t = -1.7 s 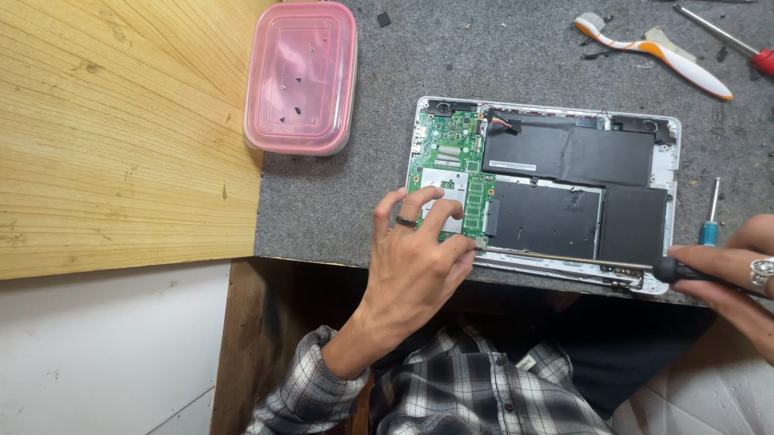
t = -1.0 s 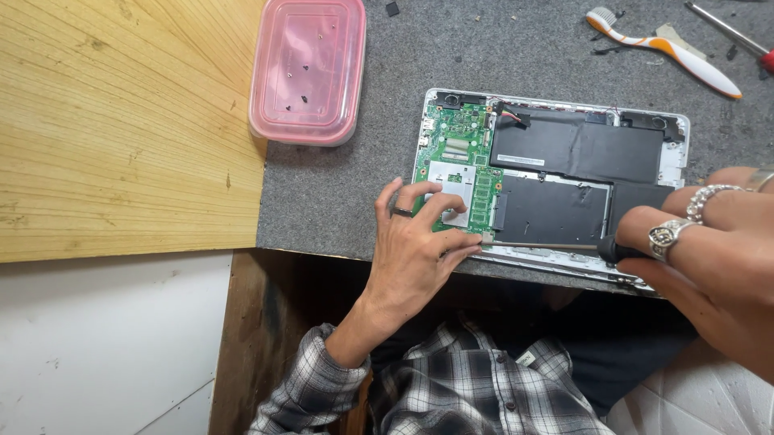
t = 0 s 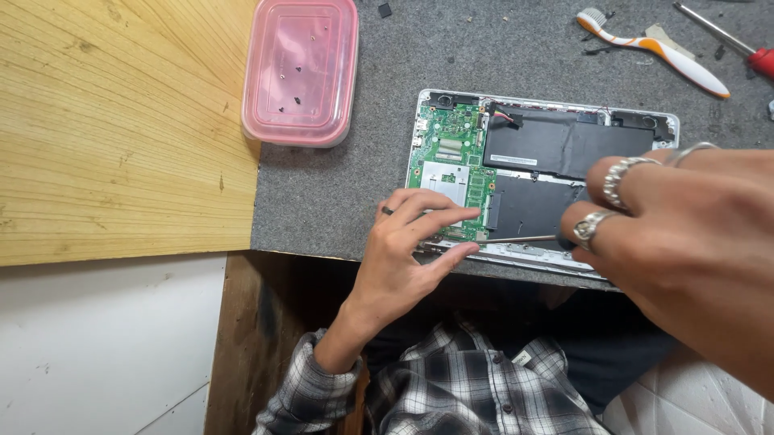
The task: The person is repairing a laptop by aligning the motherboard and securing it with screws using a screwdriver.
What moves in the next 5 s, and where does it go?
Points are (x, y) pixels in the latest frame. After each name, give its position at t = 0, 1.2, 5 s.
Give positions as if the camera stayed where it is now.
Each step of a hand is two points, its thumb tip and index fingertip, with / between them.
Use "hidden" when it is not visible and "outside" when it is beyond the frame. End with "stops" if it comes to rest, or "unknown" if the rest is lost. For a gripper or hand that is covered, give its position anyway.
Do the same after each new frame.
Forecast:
long black-handled screwdriver: (547, 238) hidden (642, 151)
left hand: (478, 246)/(477, 214) (506, 240)/(503, 231) (439, 237)/(436, 244)
right hand: (576, 233)/(602, 240) (488, 236)/(591, 224) (665, 235)/(656, 229)

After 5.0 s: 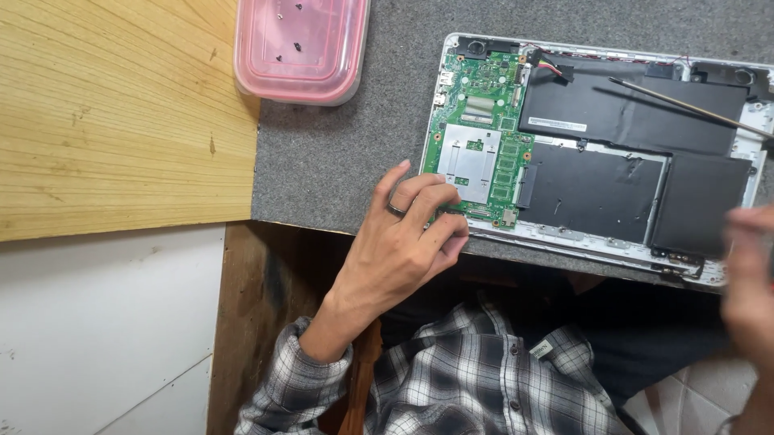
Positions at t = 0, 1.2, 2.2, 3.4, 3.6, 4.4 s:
left hand: (459, 219)/(455, 227) (457, 223)/(453, 224) (409, 210)/(413, 205) (418, 218)/(424, 202) (416, 213)/(425, 204) (502, 228)/(506, 226)
right hand: (740, 227)/(728, 218) (472, 230)/(475, 234) (523, 204)/(530, 214) (539, 212)/(533, 224) (540, 214)/(532, 228) (536, 219)/(532, 227)

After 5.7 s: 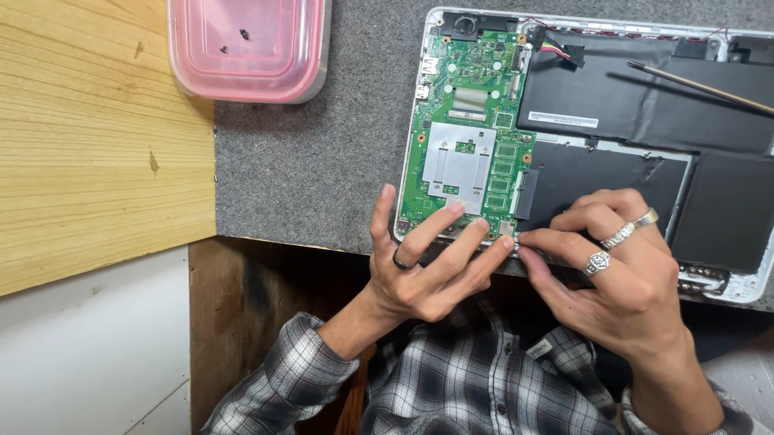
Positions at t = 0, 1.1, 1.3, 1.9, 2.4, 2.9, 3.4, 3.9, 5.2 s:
thin black wire: hidden hidden (555, 253) (552, 255) (569, 262) (569, 262) (603, 304) (663, 292) (646, 283)
left hand: (501, 261)/(510, 237) (496, 255)/(507, 238) (501, 244)/(509, 236) (473, 264)/(499, 244) (501, 272)/(508, 241) (538, 269)/(575, 262) (592, 271)/(569, 267) (581, 256)/(597, 245) (584, 271)/(595, 274)
right hand: (520, 239)/(528, 237) (522, 229)/(532, 237) (520, 231)/(532, 237) (530, 242)/(540, 242) (593, 262)/(592, 251) (674, 307)/(684, 313) (594, 295)/(609, 300) (651, 283)/(669, 301) (649, 273)/(655, 290)

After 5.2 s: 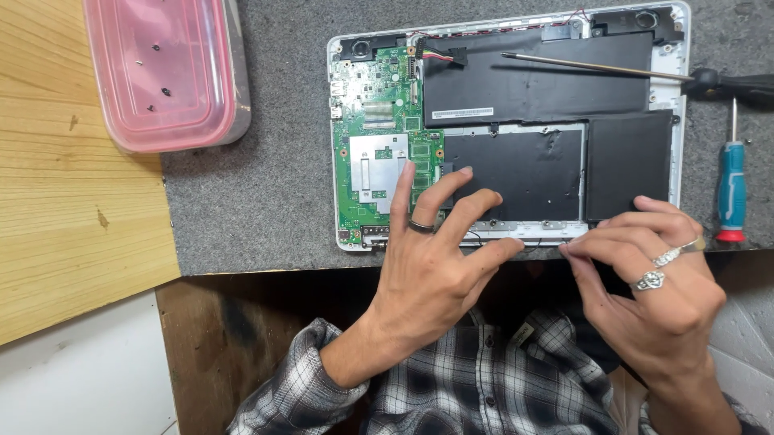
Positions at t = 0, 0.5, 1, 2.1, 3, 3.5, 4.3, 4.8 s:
thin black wire: (544, 244) (545, 242) (541, 243) (535, 239) (533, 241) (530, 239) (507, 244) (503, 243)
left hand: (506, 246)/(512, 246) (504, 240)/(504, 244) (483, 251)/(489, 246) (484, 219)/(484, 232) (485, 230)/(460, 245) (468, 230)/(474, 241) (486, 243)/(462, 249) (473, 235)/(452, 239)
right hand: (567, 237)/(573, 251) (591, 221)/(583, 261) (604, 246)/(582, 259) (573, 231)/(573, 241) (563, 233)/(576, 240) (528, 264)/(518, 257) (513, 246)/(510, 244) (506, 241)/(518, 245)

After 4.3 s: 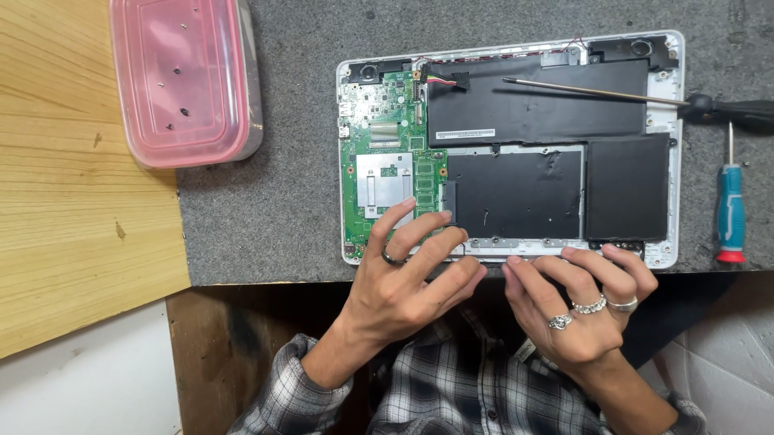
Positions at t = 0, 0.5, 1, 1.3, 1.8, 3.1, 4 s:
left hand: (486, 260)/(463, 266) (474, 252)/(454, 256) (469, 244)/(459, 254) (460, 252)/(478, 223) (495, 276)/(489, 255) (470, 273)/(468, 270) (365, 255)/(370, 253)
right hand: (513, 264)/(511, 261) (507, 258)/(518, 263) (512, 247)/(526, 265) (531, 272)/(526, 265) (536, 277)/(528, 265) (517, 279)/(492, 262) (629, 281)/(629, 279)

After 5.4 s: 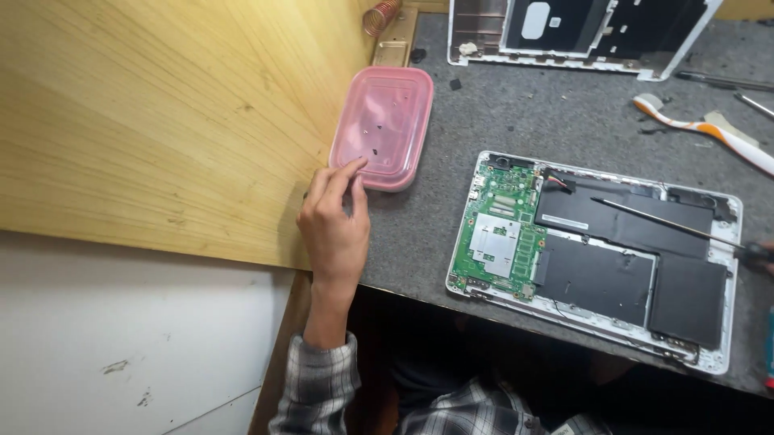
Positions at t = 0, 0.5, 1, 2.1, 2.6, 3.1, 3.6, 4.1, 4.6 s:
long black-handled screwdriver: hidden hidden (639, 267) (612, 255) (663, 286) (608, 227) (566, 182) (530, 189) (515, 193)
tiny screw: hidden (360, 161) (442, 225) (475, 218) (483, 242) (475, 220) (477, 211) (471, 218) (471, 219)
left hand: (358, 183)/(365, 162) (359, 165)/(358, 166) (440, 225)/(442, 204) (471, 226)/(469, 209) (477, 245)/(483, 227) (471, 227)/(475, 221) (478, 213)/(477, 207) (471, 224)/(475, 216) (476, 226)/(475, 218)

